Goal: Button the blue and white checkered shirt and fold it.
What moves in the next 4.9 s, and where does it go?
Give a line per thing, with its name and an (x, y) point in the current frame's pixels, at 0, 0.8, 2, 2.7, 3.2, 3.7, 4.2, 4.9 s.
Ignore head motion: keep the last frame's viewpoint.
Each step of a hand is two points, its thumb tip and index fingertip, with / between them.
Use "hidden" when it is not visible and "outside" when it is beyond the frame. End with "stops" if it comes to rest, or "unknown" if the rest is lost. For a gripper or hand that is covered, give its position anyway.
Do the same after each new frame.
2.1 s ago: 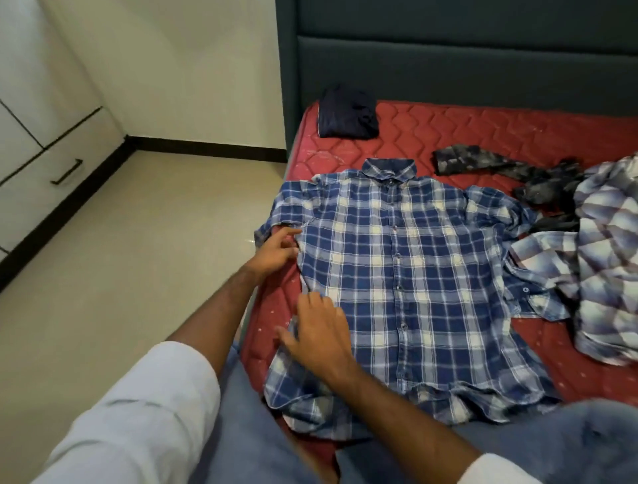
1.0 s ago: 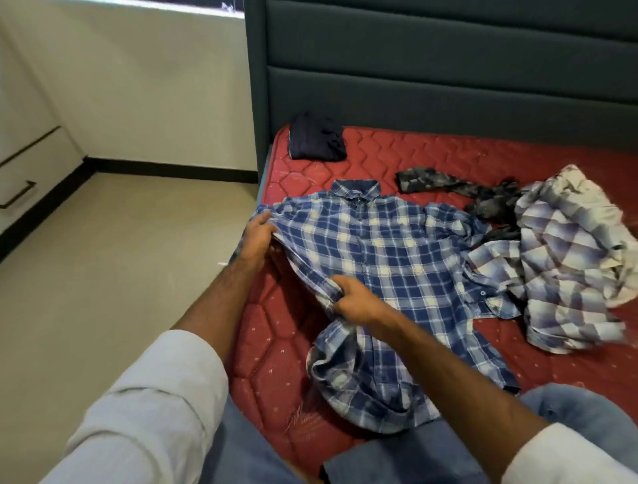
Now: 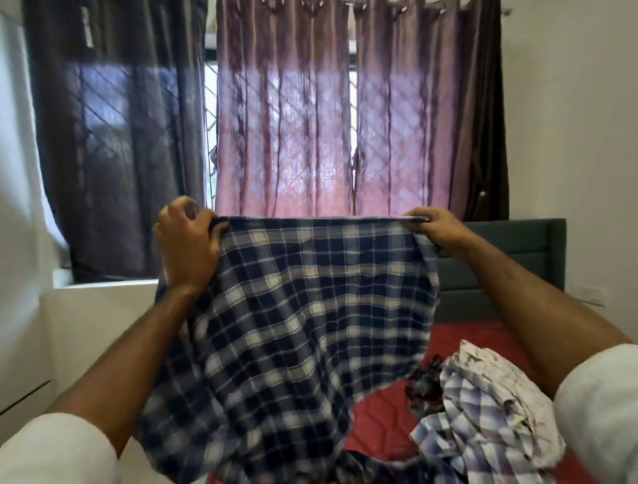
blue and white checkered shirt: (294, 334) (298, 353) (328, 464) (332, 434) (324, 447) (334, 448) (337, 446) (330, 451)
purple and white plaid shirt: (478, 429) (478, 429) (478, 429) (525, 440) stops
left hand: (221, 221)/(208, 222) (228, 221)/(226, 223) (303, 398)/(298, 389) (359, 448)/(353, 448) outside outside outside outside
right hand: (405, 228)/(401, 227) (411, 234)/(404, 240) (383, 389)/(387, 381) (466, 456)/(462, 442) (404, 471)/(415, 466) (447, 463)/(458, 444) outside outside

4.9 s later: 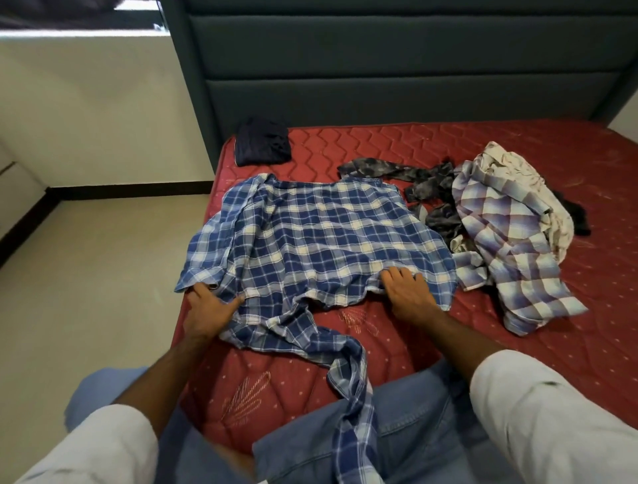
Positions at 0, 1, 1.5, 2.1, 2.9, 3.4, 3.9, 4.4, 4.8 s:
blue and white checkered shirt: (314, 250) (318, 252) (321, 257) (301, 257) (279, 252) (286, 251) (308, 257) (323, 255) (319, 251)
left hand: (243, 300)/(209, 293) (240, 317)/(231, 315) (236, 300)/(221, 288) (215, 250)/(191, 245) (195, 241)/(190, 236) (172, 217)/(174, 213) (256, 124)/(252, 112) (248, 198)/(242, 201) (228, 193)/(222, 189)
right hand: (394, 300)/(385, 278) (442, 298)/(427, 281) (397, 292)/(402, 295) (260, 203)/(253, 202) (226, 171)/(216, 159) (278, 201)/(285, 195) (356, 198)/(360, 191) (417, 183)/(425, 188) (398, 177)/(408, 186)

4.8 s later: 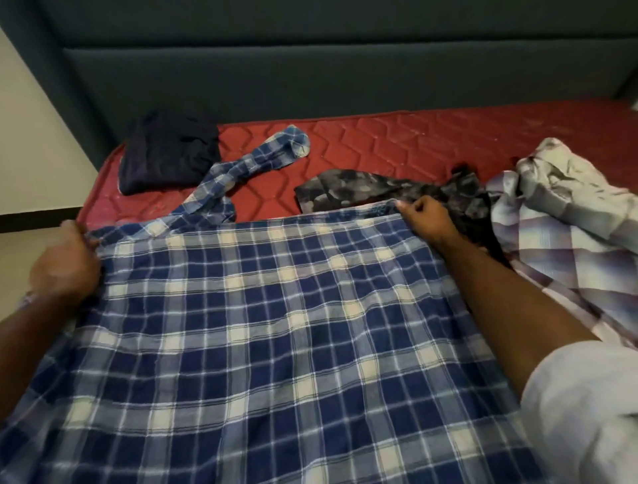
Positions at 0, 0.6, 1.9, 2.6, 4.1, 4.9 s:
blue and white checkered shirt: (269, 349) (284, 367) (250, 440) outside (263, 446) (258, 447)
left hand: (91, 254)/(76, 249) (338, 289)/(326, 260) outside outside outside outside
right hand: (396, 203)/(414, 219) (455, 249)/(462, 264) outside outside outside (561, 462)/(536, 465)

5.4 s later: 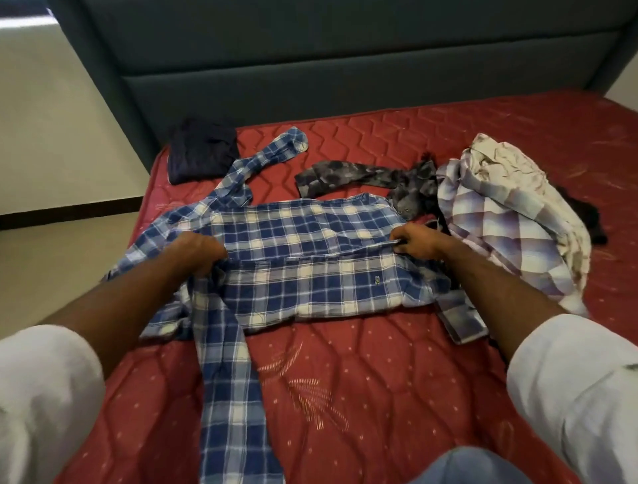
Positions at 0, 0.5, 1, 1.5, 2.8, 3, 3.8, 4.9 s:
blue and white checkered shirt: (284, 264) (277, 265) (273, 267) (274, 272) (254, 274) (256, 271) (267, 268) (270, 270)
purple and white plaid shirt: (503, 230) (503, 230) (555, 253) (540, 235) stops
left hand: (208, 271)/(217, 261) (251, 267)/(255, 246) (313, 323)/(319, 291) (258, 333)/(269, 313) (171, 289)/(166, 293) (182, 297)/(183, 286) (179, 299)/(181, 287) (177, 300)/(175, 287)
right hand: (397, 251)/(395, 251) (422, 248)/(430, 257) (489, 294)/(485, 275) (348, 334)/(342, 309) (319, 341)/(331, 311) (340, 324)/(346, 317) (411, 250)/(412, 246) (256, 260)/(264, 245)

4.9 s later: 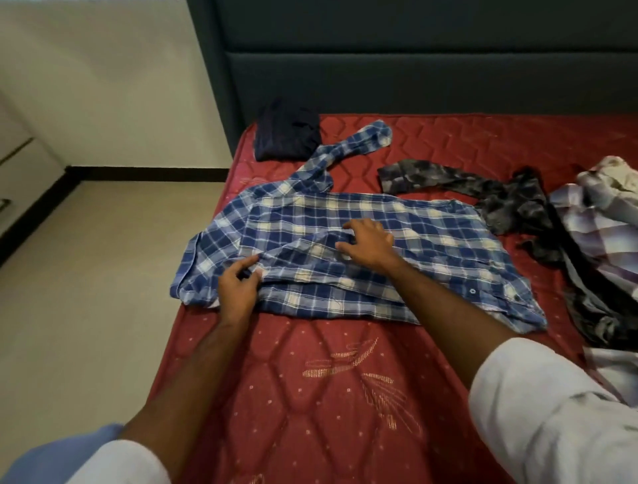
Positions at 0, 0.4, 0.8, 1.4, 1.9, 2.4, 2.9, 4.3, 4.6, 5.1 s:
blue and white checkered shirt: (349, 259) (340, 259) (335, 257) (345, 266) (338, 350) (343, 352) (342, 351) (343, 367) (343, 373) (320, 363)
left hand: (259, 272)/(258, 258) (249, 285)/(241, 263) (284, 321)/(298, 279) (241, 312)/(286, 285) (214, 417)/(274, 383) (300, 376)/(309, 332) (294, 271)/(313, 241) (266, 343)/(260, 322) (249, 329)/(249, 299) (223, 315)/(243, 286)
right hand: (338, 247)/(345, 234) (325, 237)/(328, 226) (372, 324)/(369, 282) (486, 326)/(440, 287) (524, 438)/(461, 393) (417, 371)/(411, 327) (420, 271)/(417, 253) (528, 368)/(520, 364) (508, 345)/(501, 337) (329, 260)/(317, 233)

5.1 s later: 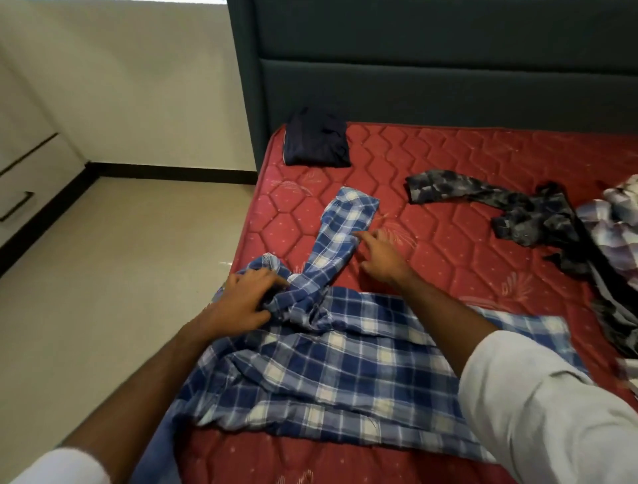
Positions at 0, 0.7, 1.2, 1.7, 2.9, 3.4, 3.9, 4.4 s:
blue and white checkered shirt: (359, 364) (387, 368) (385, 362) (385, 365) (385, 371) (390, 371) (382, 372) (380, 372)
left hand: (267, 314)/(286, 286) (288, 301)/(279, 299) (291, 278)/(287, 290) (286, 281)/(284, 285) (323, 335)/(321, 331) (264, 288)/(278, 263) (255, 308)/(260, 297) (263, 297)/(260, 298)
right hand: (365, 264)/(353, 238) (414, 230)/(427, 234) (471, 304)/(492, 312) (474, 310)/(483, 304) (503, 328)/(509, 304) (290, 341)/(299, 309) (314, 350)/(298, 331) (322, 316)/(318, 307)

